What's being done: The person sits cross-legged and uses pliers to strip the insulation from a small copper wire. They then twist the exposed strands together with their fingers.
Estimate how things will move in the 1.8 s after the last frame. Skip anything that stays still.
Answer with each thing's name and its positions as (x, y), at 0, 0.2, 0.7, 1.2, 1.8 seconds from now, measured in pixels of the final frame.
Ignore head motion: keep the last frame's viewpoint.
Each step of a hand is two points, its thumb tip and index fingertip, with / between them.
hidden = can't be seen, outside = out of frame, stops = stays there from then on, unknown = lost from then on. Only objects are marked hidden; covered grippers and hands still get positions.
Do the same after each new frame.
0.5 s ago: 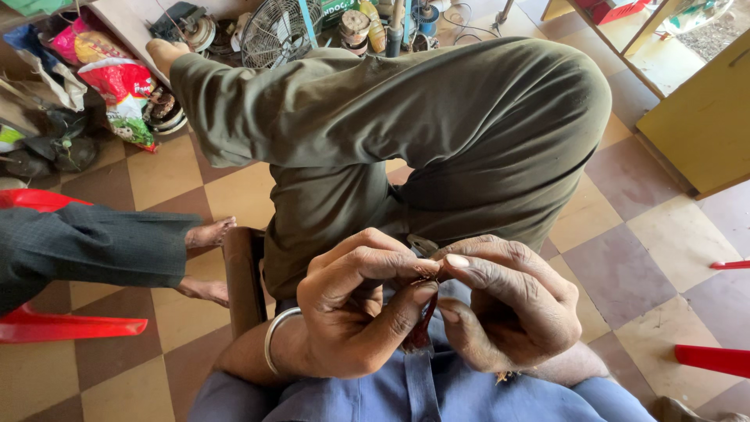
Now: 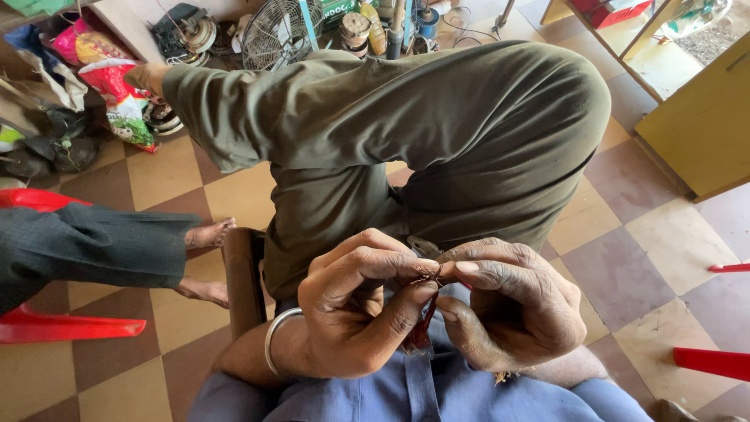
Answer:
right hand: (444, 293)/(473, 257) (447, 298)/(476, 267) (444, 303)/(469, 261) (446, 309)/(472, 253) (445, 310)/(469, 257)

